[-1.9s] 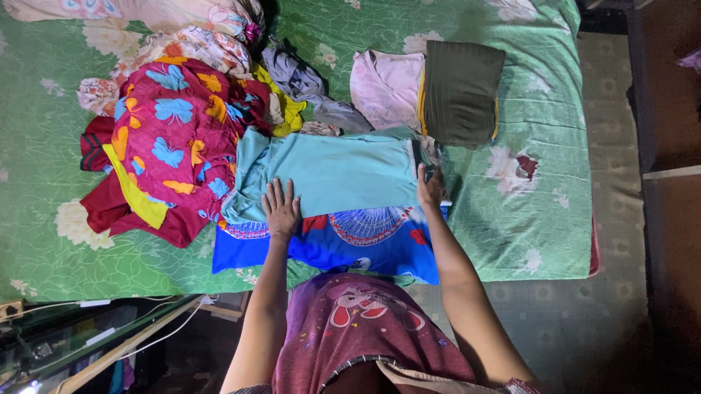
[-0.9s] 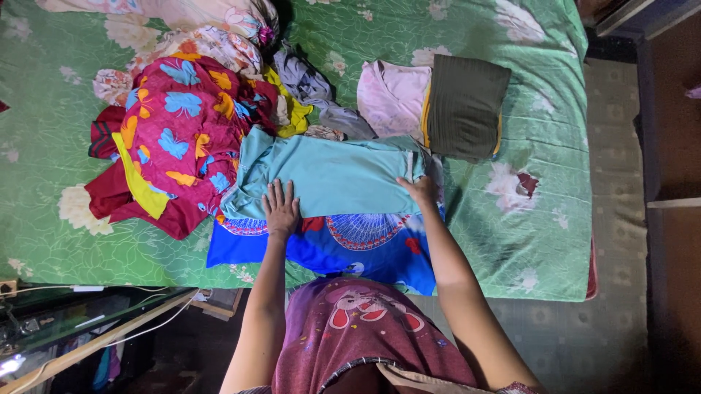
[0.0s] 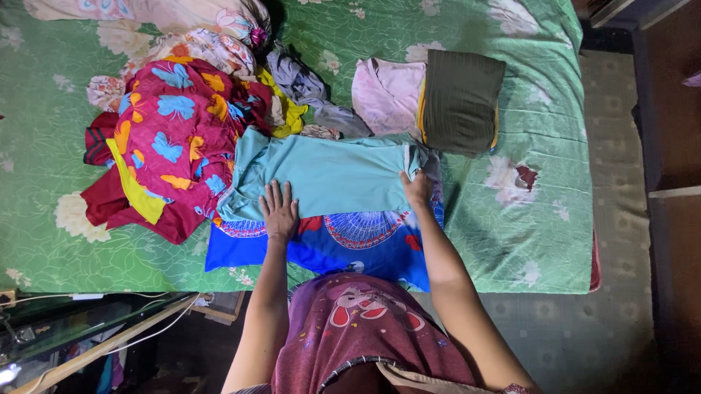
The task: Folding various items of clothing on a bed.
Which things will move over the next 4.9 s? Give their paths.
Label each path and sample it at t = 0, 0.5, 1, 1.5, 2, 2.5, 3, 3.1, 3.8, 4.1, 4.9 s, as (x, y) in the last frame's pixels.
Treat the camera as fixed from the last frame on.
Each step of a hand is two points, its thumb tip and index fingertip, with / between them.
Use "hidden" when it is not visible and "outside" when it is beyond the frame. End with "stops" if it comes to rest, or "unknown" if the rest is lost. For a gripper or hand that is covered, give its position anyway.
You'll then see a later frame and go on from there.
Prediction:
light teal shirt: (326, 175) (367, 179) (371, 179) (377, 179) (386, 180) (385, 180) (382, 179) stops
left hand: (296, 200)/(286, 180) (329, 209)/(314, 182) (328, 205)/(319, 183) (298, 177)/(280, 164) (304, 179)/(301, 175) (306, 173)/(301, 179) (297, 180)/(291, 177) (298, 172)/(295, 170) (306, 151)/(305, 155) (297, 147)/(296, 149) (277, 163)/(267, 164)
right hand: (399, 172)/(413, 174) (448, 177)/(463, 180) (448, 186)/(484, 181) (396, 175)/(419, 156) (382, 193)/(400, 170) (380, 194)/(399, 171) (378, 193)/(397, 170) (377, 193)/(395, 170) (383, 189)/(396, 174) stops

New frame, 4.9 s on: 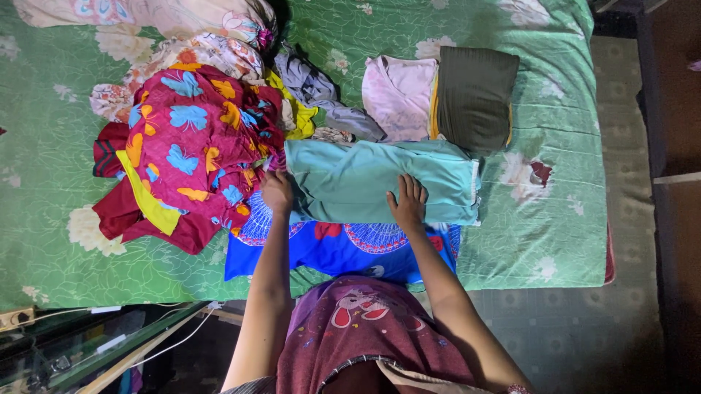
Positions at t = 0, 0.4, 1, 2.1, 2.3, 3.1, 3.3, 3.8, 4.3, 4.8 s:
light teal shirt: (381, 182) (381, 181) (371, 178) (367, 178) (367, 179) (368, 182) (367, 181) (356, 180) (347, 181) (340, 179)
left hand: (277, 168)/(266, 169) (296, 169)/(282, 177) (338, 189)/(328, 173) (336, 196)/(321, 174) (337, 196)/(323, 174) (326, 193)/(312, 172) (318, 192)/(303, 172) (311, 198)/(298, 177) stops
right hand: (387, 192)/(400, 174) (385, 192)/(400, 169) (447, 176)/(474, 167) (445, 175)/(452, 174) (447, 174)/(467, 173) (452, 168)/(467, 170) (442, 164)/(458, 164) (402, 159)/(420, 154) (363, 167)/(379, 161) (340, 159)/(355, 162)

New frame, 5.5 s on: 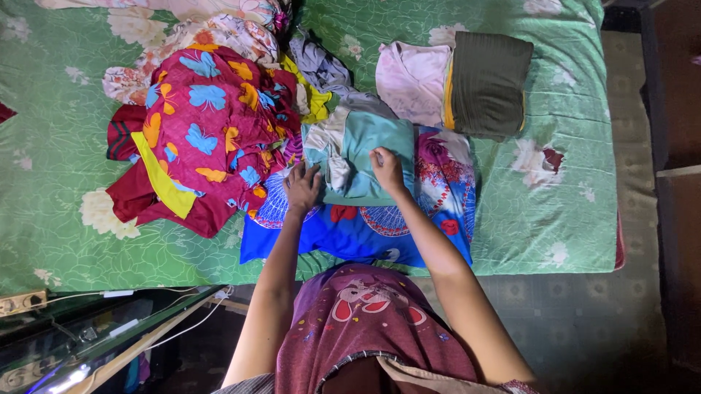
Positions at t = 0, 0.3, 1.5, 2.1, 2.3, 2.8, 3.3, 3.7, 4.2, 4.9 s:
light teal shirt: (360, 159) (361, 157) (359, 155) (365, 166) (367, 166) (370, 169) (368, 176) (368, 173) (366, 174) (360, 175)
left hand: (321, 176)/(317, 165) (314, 166)/(314, 168) (316, 163)/(305, 161) (321, 191)/(315, 194) (321, 184)/(312, 186) (329, 159)/(318, 149) (340, 152)/(323, 144) (336, 144)/(329, 135) (345, 154)/(343, 115) (324, 138)/(319, 142)
right hand: (369, 151)/(372, 152) (351, 168)/(348, 169) (404, 151)/(413, 158) (410, 170)/(422, 169) (418, 165)/(427, 165) (403, 143)/(413, 126) (389, 142)/(395, 140) (391, 138)/(391, 130) (386, 140)/(385, 134) (383, 134)/(388, 132)

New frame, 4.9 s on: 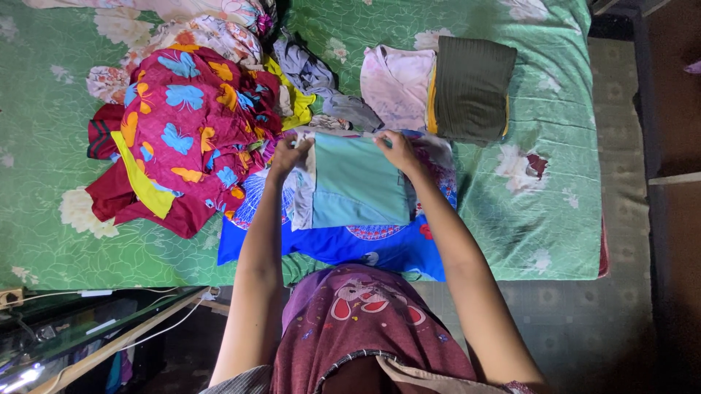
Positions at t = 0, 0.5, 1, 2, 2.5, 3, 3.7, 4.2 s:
left hand: (314, 143)/(309, 147) (313, 158)/(307, 160) (302, 156)/(303, 159) (308, 164)/(303, 178) (286, 170)/(289, 176) (304, 172)/(302, 180) (331, 180)/(325, 169) (325, 215)/(321, 186)
right hand: (373, 139)/(379, 137) (376, 149)/(384, 141) (384, 148)/(399, 136) (395, 157)/(403, 160) (398, 157)/(403, 164) (400, 169)/(406, 175) (379, 181)/(394, 157) (378, 209)/(385, 179)

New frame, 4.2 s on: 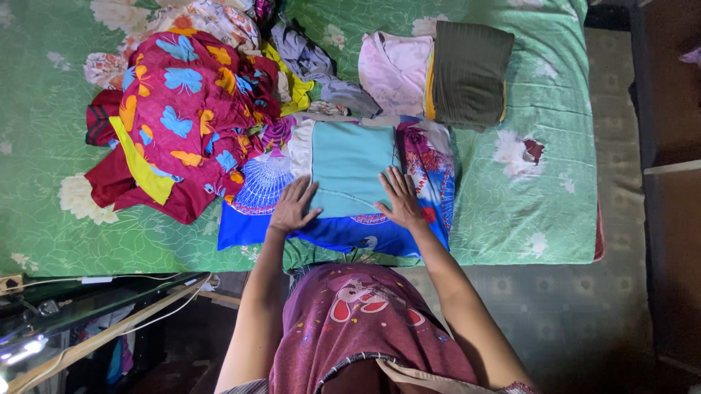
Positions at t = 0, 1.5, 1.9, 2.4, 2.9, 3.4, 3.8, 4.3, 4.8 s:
left hand: (321, 208)/(316, 180) (308, 191)/(313, 182) (308, 196)/(310, 186) (309, 208)/(299, 192) (338, 179)/(326, 153) (337, 186)/(325, 160) (317, 154)/(309, 143) (305, 138)/(301, 140) (317, 143)/(313, 133)
right hand: (373, 203)/(381, 172) (384, 201)/(384, 191) (392, 205)/(395, 197) (391, 206)/(407, 205) (365, 183)/(378, 154) (368, 188)/(381, 159) (384, 160)/(392, 140) (388, 130)/(391, 133) (371, 142)/(380, 119)

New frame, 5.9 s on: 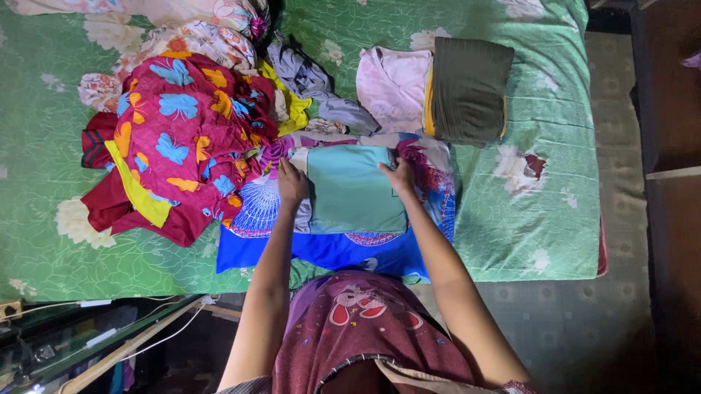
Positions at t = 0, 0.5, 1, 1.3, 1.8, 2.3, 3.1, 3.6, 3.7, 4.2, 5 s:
light teal shirt: (348, 188) (349, 177) (352, 118) (357, 159) (353, 167) (341, 169) (330, 169) (329, 169) (331, 168) (329, 178) (334, 173)
left hand: (301, 168)/(280, 154) (303, 149)/(305, 143) (301, 128)/(294, 111) (295, 176)/(299, 162) (281, 186)/(272, 165) (297, 185)/(291, 194) (280, 150)/(265, 149) (298, 175)/(287, 179) (298, 174)/(286, 176) (278, 179)/(271, 178) (294, 188)/(292, 188)
right hand: (378, 165)/(393, 159) (385, 155)/(387, 153) (398, 145)/(413, 132) (392, 193)/(392, 179) (381, 226)/(379, 201) (387, 151)/(400, 138) (366, 190)/(372, 194) (373, 169)/(384, 181) (374, 170)/(381, 182) (372, 197)/(377, 205) (375, 187)/(380, 187)

